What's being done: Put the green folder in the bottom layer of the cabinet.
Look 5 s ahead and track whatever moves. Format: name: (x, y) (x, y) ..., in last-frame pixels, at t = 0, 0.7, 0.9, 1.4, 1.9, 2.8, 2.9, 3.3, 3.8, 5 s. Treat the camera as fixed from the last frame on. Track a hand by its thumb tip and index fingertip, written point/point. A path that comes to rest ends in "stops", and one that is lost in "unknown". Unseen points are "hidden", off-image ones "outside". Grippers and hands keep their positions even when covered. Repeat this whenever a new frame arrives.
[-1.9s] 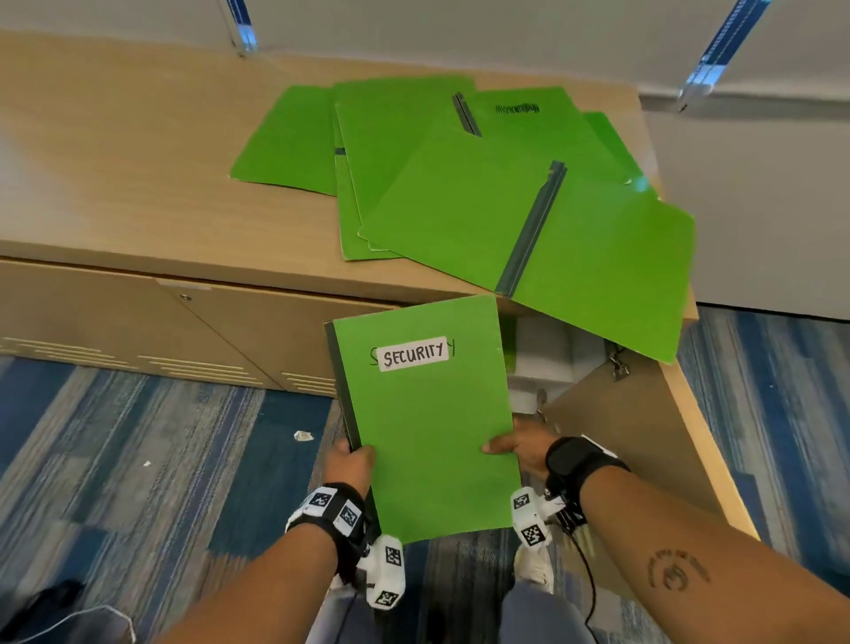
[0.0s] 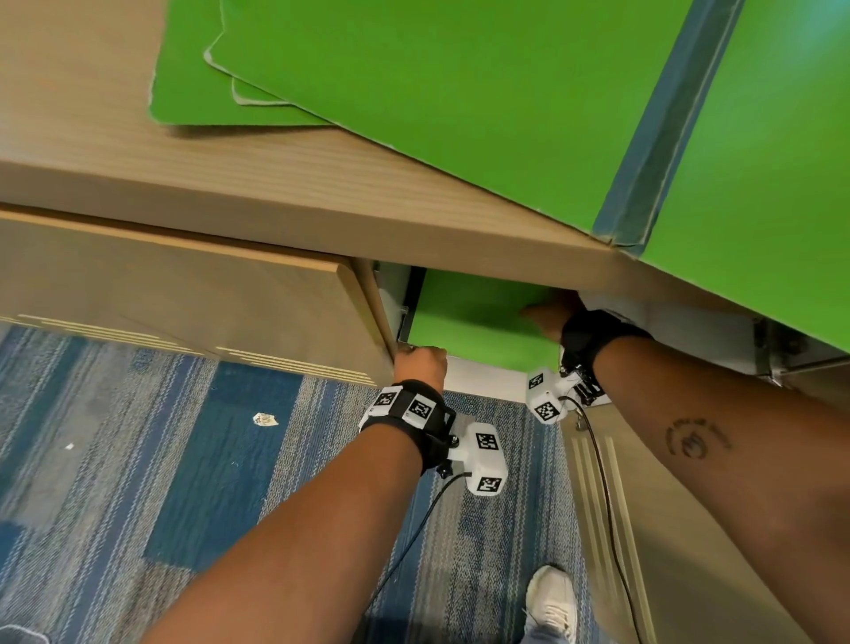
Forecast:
green folder labeled SECURITY: (481, 312) (563, 324) hidden hidden hidden hidden hidden hidden hidden hidden
plain green folder with gray spine: (664, 113) (664, 113) (664, 113) (664, 113) (722, 53) (635, 105) (626, 99) outside outside (536, 396)
left hand: (425, 347)/(431, 347) (473, 375)/(442, 349) (484, 352)/(462, 329) (696, 218)/(630, 262) (801, 140)/(740, 191) (650, 267)/(545, 63) (685, 76)/outside unknown
right hand: (516, 313)/(530, 302) (517, 325)/(542, 307) (539, 340)/(554, 319) (669, 361)/(692, 312) outside outside outside unknown

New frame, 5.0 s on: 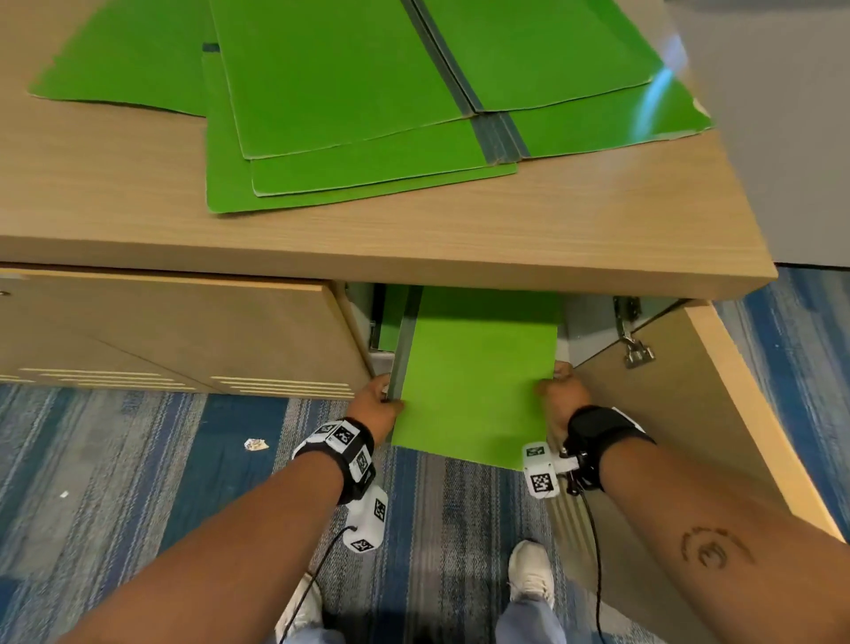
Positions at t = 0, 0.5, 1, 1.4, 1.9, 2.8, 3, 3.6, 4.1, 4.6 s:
plain green folder with gray spine: (475, 372) (449, 321) (430, 317) (422, 316) (411, 316) stops
green folder with black scribble: (432, 53) (432, 53) (432, 53) (432, 53) (432, 53) (413, 1) (390, 40) (389, 30) outside outside
left hand: (404, 406)/(405, 381) (393, 372)/(392, 360) (384, 343)/(397, 351) (414, 366)/(397, 368) (403, 329)/(388, 342) (398, 218)/(340, 150) (384, 258)/(338, 180) (286, 279)/(300, 173) unknown
right hand: (536, 394)/(536, 376) (516, 319)/(524, 314) (480, 322)/(486, 314) (476, 318)/(484, 321) (440, 342)/(451, 321) (467, 172)/(488, 138) (469, 149)/(499, 143) (527, 90)/(514, 105) outside (377, 10)/(493, 17)

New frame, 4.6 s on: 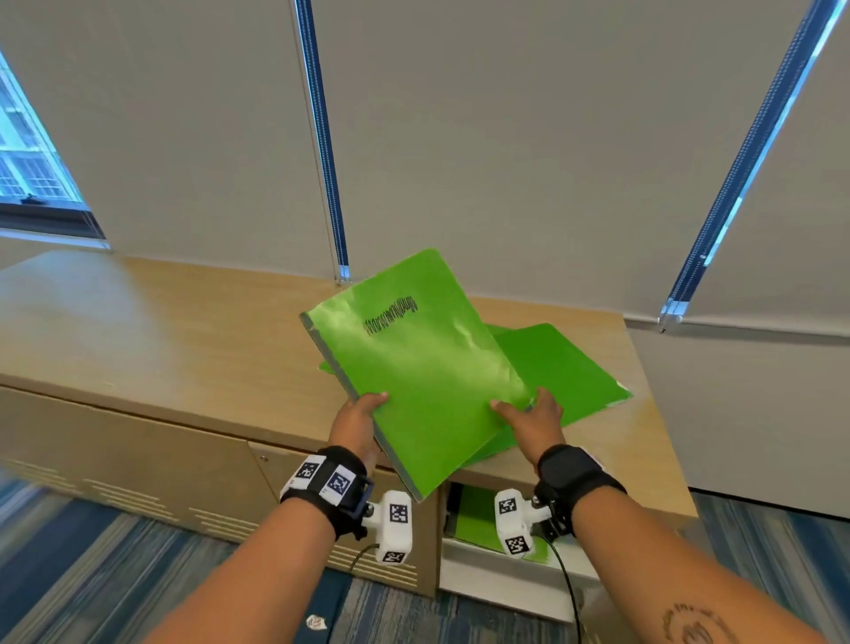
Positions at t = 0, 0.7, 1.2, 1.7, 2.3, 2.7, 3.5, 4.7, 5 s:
green folder with black scribble: (416, 372) (458, 591) outside (498, 635) (492, 588) (484, 570) (482, 566) stops
green folder with wide gray spine: (555, 374) (555, 374) (555, 374) hidden hidden hidden hidden (499, 367) (496, 374)
left hand: (388, 398)/(388, 391) (407, 603)/(403, 583) outside/(428, 643) outside/(457, 641) (449, 638)/(452, 628) (453, 614)/(450, 612) (456, 627)/(435, 605) (446, 448)/(425, 475) (408, 445)/(393, 439)
right hand: (494, 405)/(530, 396) (518, 617)/(520, 600) outside outside (524, 624)/(524, 610) (502, 613)/(518, 595) (495, 610)/(503, 578) (498, 426)/(521, 406) (495, 459)/(506, 435)

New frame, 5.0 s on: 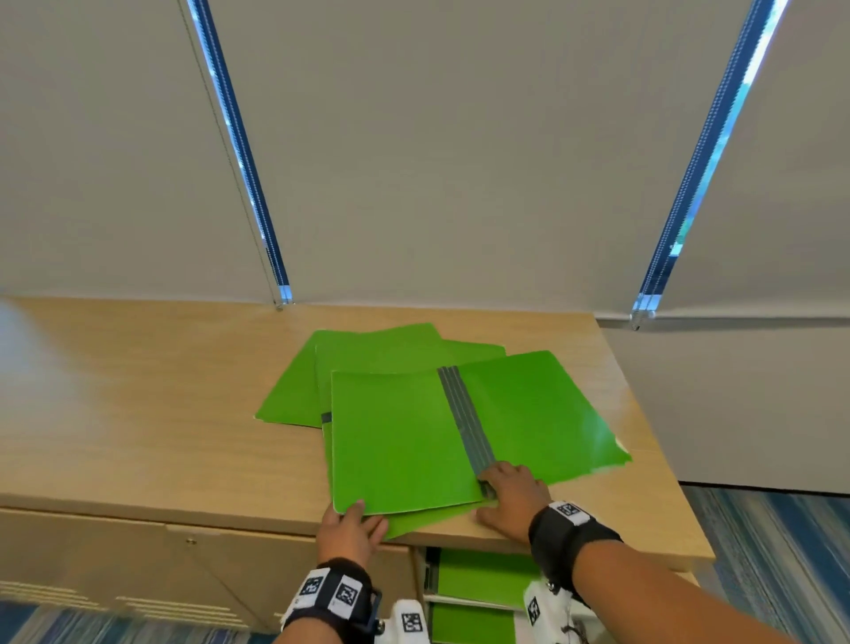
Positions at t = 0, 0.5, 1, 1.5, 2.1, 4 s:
green folder with wide gray spine: (465, 428) (433, 395) (389, 420) (365, 432) outside (477, 627)
left hand: (366, 510)/(348, 501) (379, 490)/(348, 487) (381, 423)/(354, 352) (263, 413)/(254, 418) (316, 617)/(328, 595) outside
right hand: (474, 512)/(484, 476) (520, 445)/(500, 380) (437, 411)/(405, 395) (459, 408)/(500, 355) (506, 625)/(493, 609) outside/(516, 631)

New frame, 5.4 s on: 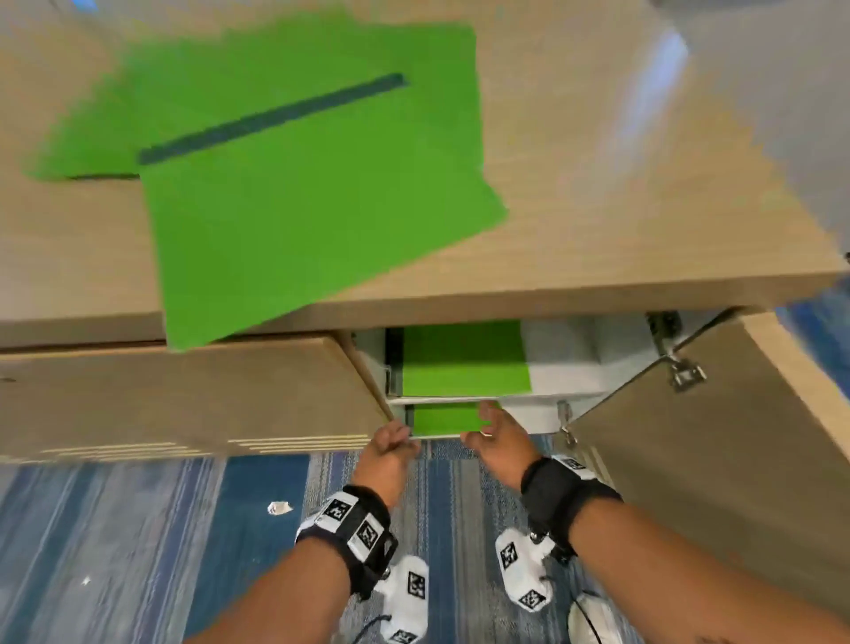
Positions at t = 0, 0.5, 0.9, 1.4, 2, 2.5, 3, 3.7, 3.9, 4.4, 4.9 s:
green folder with narrow dark spine: (279, 122) (279, 122) (276, 125) (309, 134) (333, 98) outside (201, 508) (482, 495) (483, 447) (456, 412) (452, 408)
left hand: (417, 451)/(411, 438) (373, 275)/(374, 253) (330, 291)/(327, 212) (314, 156)/(271, 128) outside outside (40, 628)/(50, 610) (428, 514)/(422, 504) (438, 495)/(439, 493) (424, 475)/(403, 457) (423, 484)/(400, 465)
right hand: (461, 436)/(477, 403) (448, 281)/(445, 268) (417, 240)/(421, 280) (478, 234)/(450, 196) (437, 61)/(454, 32) (114, 225)/(75, 165) (304, 506)/(299, 466) (541, 516)/(531, 502) (530, 466)/(524, 450) (495, 401)/(494, 412) (486, 404)/(490, 394)

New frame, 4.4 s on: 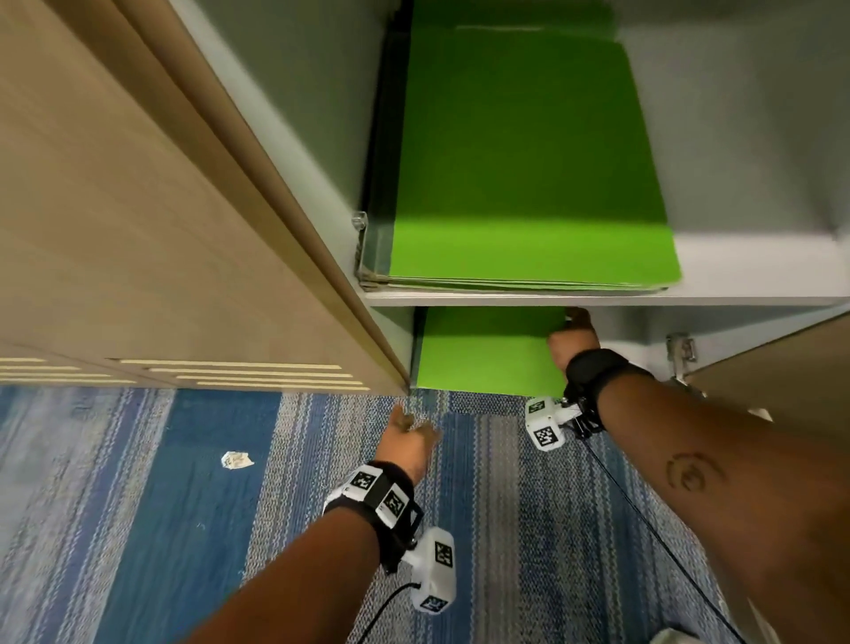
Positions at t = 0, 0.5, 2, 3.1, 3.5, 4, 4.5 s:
right hand: (554, 333)/(550, 350) (536, 339)/(541, 326) unknown

